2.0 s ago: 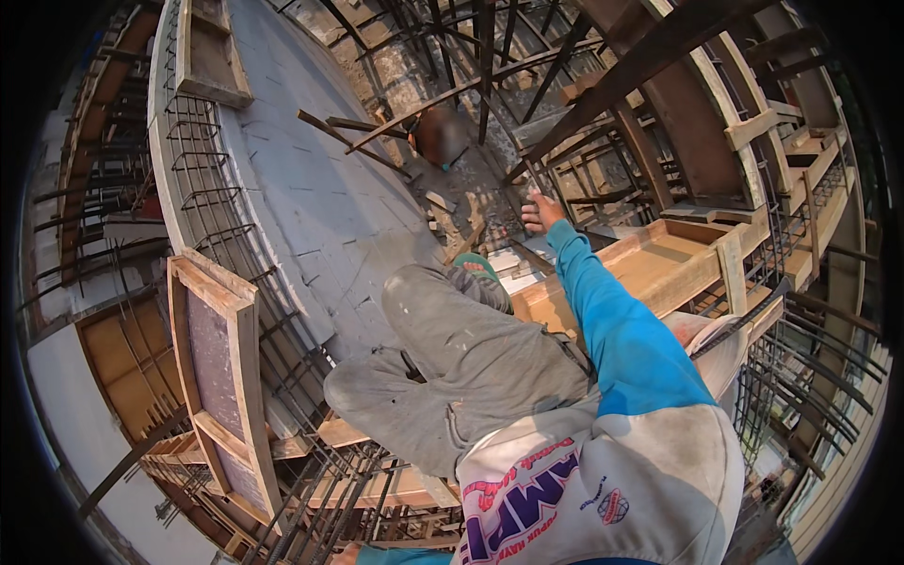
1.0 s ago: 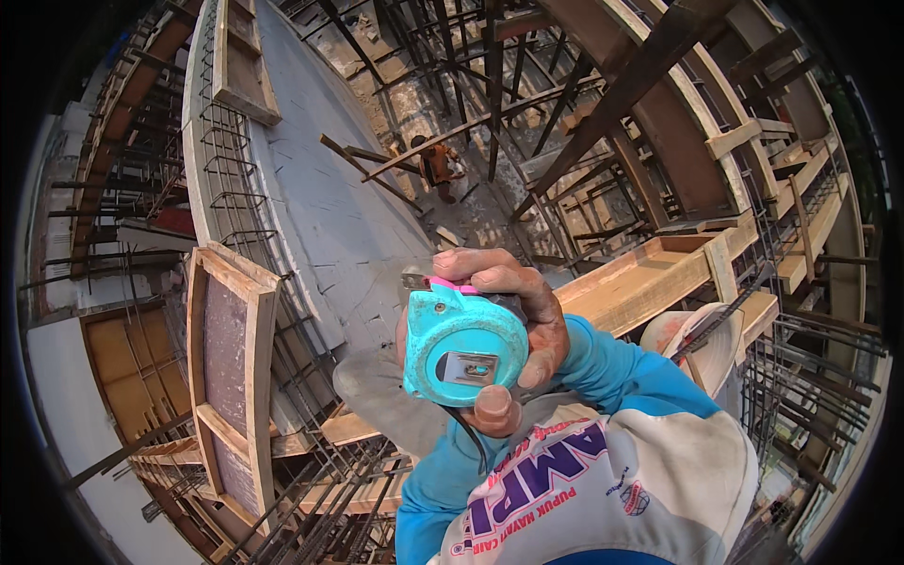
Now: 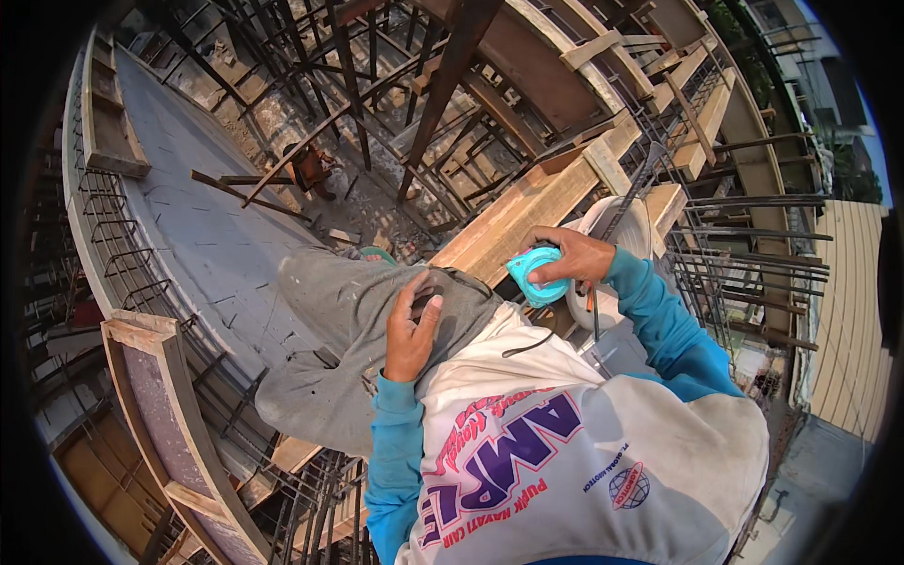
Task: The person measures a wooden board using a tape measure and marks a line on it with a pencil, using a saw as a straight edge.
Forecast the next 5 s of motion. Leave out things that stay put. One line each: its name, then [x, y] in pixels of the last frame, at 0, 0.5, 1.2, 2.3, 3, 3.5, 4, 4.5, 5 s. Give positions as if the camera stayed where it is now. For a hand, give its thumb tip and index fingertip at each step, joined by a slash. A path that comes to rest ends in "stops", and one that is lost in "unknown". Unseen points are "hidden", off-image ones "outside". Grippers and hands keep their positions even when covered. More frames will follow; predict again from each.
turquoise tape measure: [538, 275] [616, 274] hidden hidden hidden hidden [607, 276] stops
left hand: [441, 299]/[432, 273] [422, 307]/[413, 284] [333, 347]/[323, 333] [285, 400]/[280, 398] stops
right hand: [536, 273]/[531, 253] [614, 281]/[609, 251] [483, 224]/[487, 211] [389, 210]/[393, 207] [398, 176]/[391, 188] [396, 191]/[394, 200] [402, 194]/[400, 205] [408, 198]/[406, 206] [409, 201]/[408, 211]

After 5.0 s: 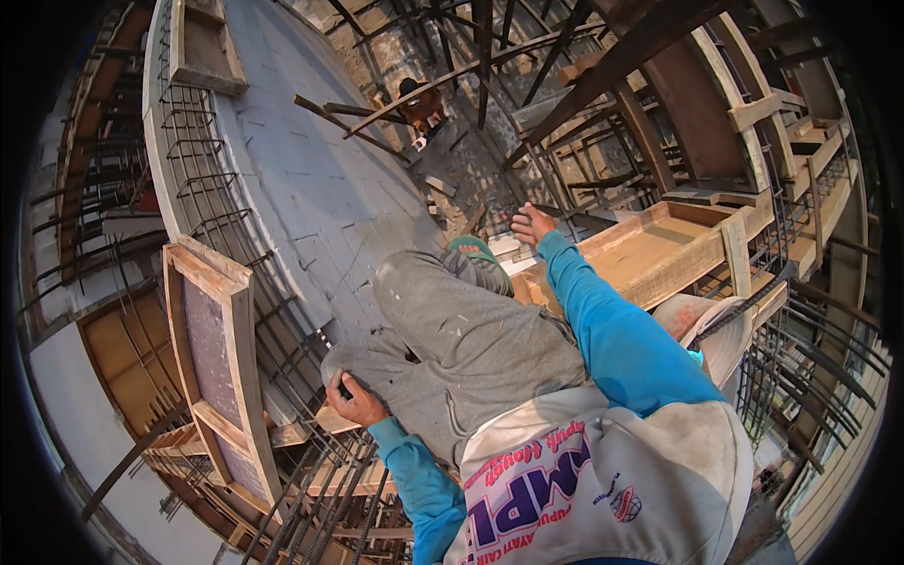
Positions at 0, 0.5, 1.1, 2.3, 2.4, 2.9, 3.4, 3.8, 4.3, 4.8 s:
hand saw with flag-pattern handle: [431, 136] [431, 136] [431, 136] [431, 136] [431, 136] [431, 136] [431, 136] [468, 43] [853, 193] [796, 242]
left hand: [347, 376]/[342, 372] [347, 376]/[343, 372] [347, 377]/[342, 372] [338, 327]/[335, 319] [337, 317]/[334, 309] [331, 273]/[329, 268] [319, 247]/[318, 234] [337, 307]/[336, 257] [330, 342]/[331, 309] [292, 364]/[292, 338]
right hand: [528, 203]/[522, 209] [527, 202]/[522, 207] [527, 182]/[519, 189] [528, 181]/[521, 187] [528, 180]/[521, 187] [539, 163]/[530, 168] [543, 69]/[537, 51] outside unknown

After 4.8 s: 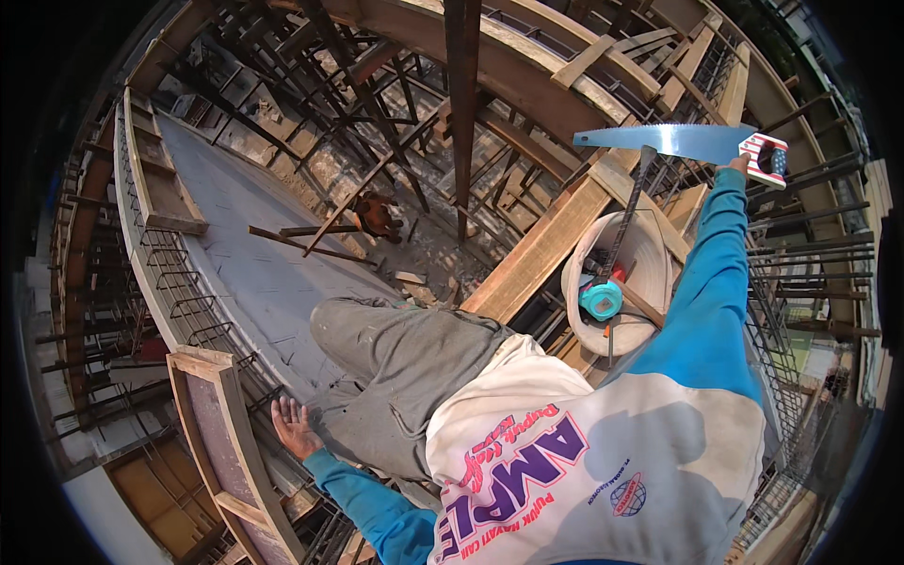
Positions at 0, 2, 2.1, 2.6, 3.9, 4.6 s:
turquoise tape measure: [602, 301] [593, 305] [595, 304] [508, 313] [289, 414] [345, 482]
hand saw with flag-pattern handle: [692, 143] [588, 196] stops
left hand: [275, 417]/[274, 400] [297, 404]/[295, 387] [298, 404]/[296, 386] [305, 404]/[303, 384] [321, 398]/[331, 373] [351, 463]/[366, 459]
right hand: [750, 149]/[741, 150] [615, 314]/[619, 269] [615, 317]/[616, 270] [565, 307]/[586, 271] [324, 392]/[332, 388] [259, 359]/[267, 362]

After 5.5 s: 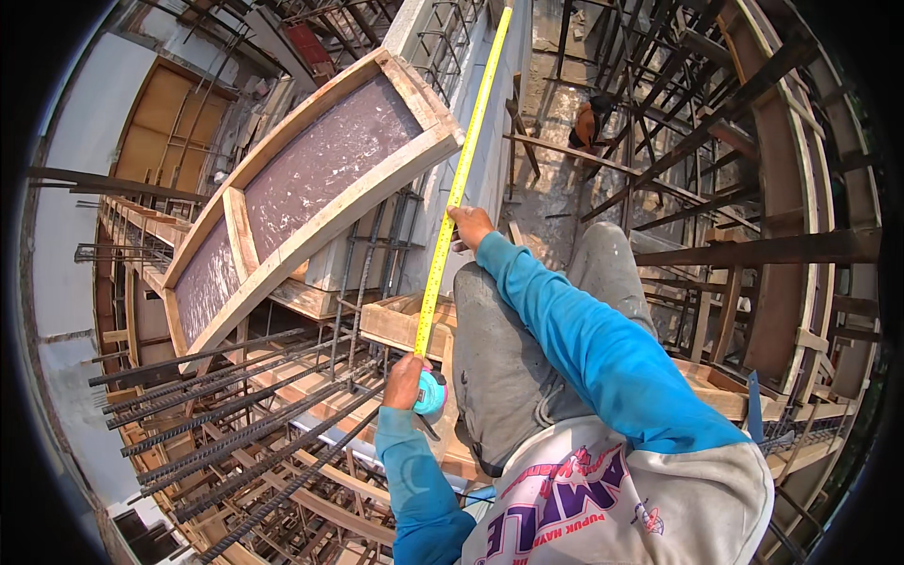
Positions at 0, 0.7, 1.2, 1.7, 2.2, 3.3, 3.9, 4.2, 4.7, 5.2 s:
turquoise tape measure: [428, 394] [420, 396] [430, 403] [425, 393] [422, 378] [411, 360] [426, 371] [438, 335] [453, 314] [463, 328]
left hand: [420, 357]/[429, 368] [407, 362]/[417, 373] [420, 370]/[431, 381] [407, 363]/[416, 373] [403, 352]/[415, 361] [388, 336]/[396, 344] [413, 335]/[423, 347] [426, 298]/[437, 313] [446, 295]/[450, 307] [462, 311]/[460, 323]
right hand: [449, 209]/[445, 218] [459, 172]/[454, 180] [453, 181]/[447, 188] [447, 165]/[445, 164] [436, 170]/[438, 167] [429, 182]/[431, 170] [449, 192]/[451, 193] [446, 195]/[448, 195] [458, 194]/[462, 201] [476, 203]/[480, 208]

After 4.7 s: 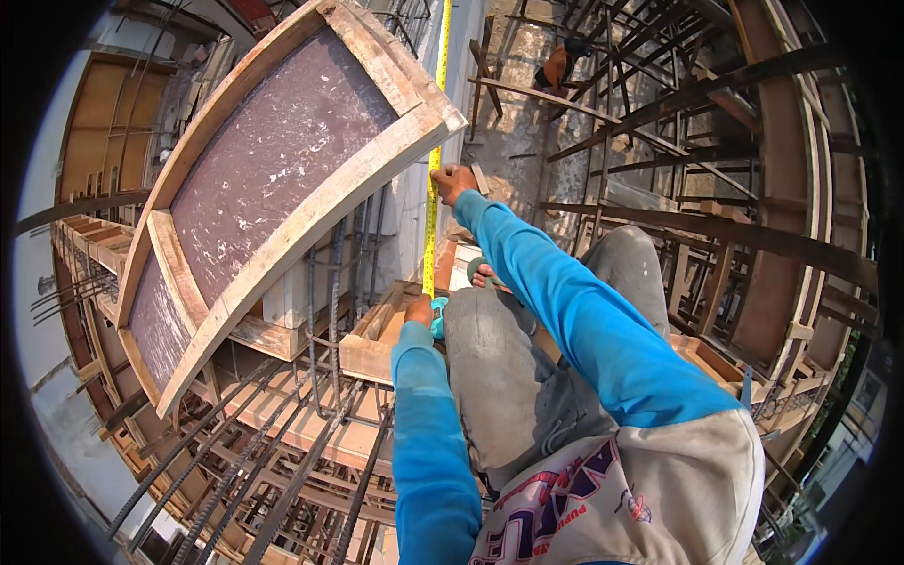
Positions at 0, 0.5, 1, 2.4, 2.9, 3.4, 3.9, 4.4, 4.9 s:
turquoise tape measure: [438, 315] [449, 325] [451, 320] [450, 323] [462, 319] [456, 322] [448, 318] [439, 302] [438, 302]
left hand: [427, 293]/[431, 303] [445, 302]/[442, 313] [447, 303]/[449, 309] [452, 335]/[445, 335] [461, 333]/[452, 330] [459, 339]/[446, 334] [426, 317]/[434, 315] [426, 305]/[430, 303] [427, 307]/[432, 305]
right hand: [431, 172]/[436, 179] [451, 178]/[457, 183] [515, 99]/[517, 103] [435, 179]/[442, 182] [448, 180]/[454, 184] [437, 183]/[441, 178] [443, 186]/[445, 184] [453, 185]/[454, 184] [458, 186]/[458, 184]

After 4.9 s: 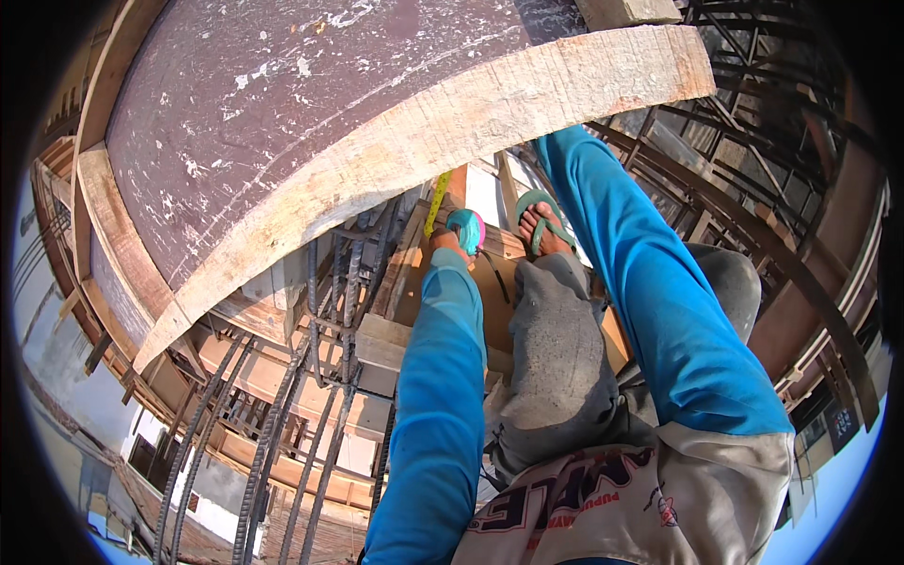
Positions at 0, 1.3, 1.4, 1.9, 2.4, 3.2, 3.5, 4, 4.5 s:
turquoise tape measure: [465, 232] [459, 233] [459, 232] [474, 244] [522, 257] [579, 441] [601, 473] [619, 473] [597, 474]
left hand: [447, 230]/[451, 226] [444, 230]/[448, 226] [444, 231]/[447, 226] [452, 220]/[461, 229] [502, 190]/[486, 194] [612, 405]/[602, 390] [602, 415]/[591, 405] [615, 420]/[602, 416] [629, 437]/[627, 406]
right hand: [521, 95]/[520, 91] [488, 81]/[486, 78] [486, 83]/[485, 79] [538, 78]/[532, 81] [763, 165]/[735, 143] [780, 324]/[776, 299] [797, 338]/[796, 319] [796, 325]/[790, 313] [718, 410]/[714, 379]

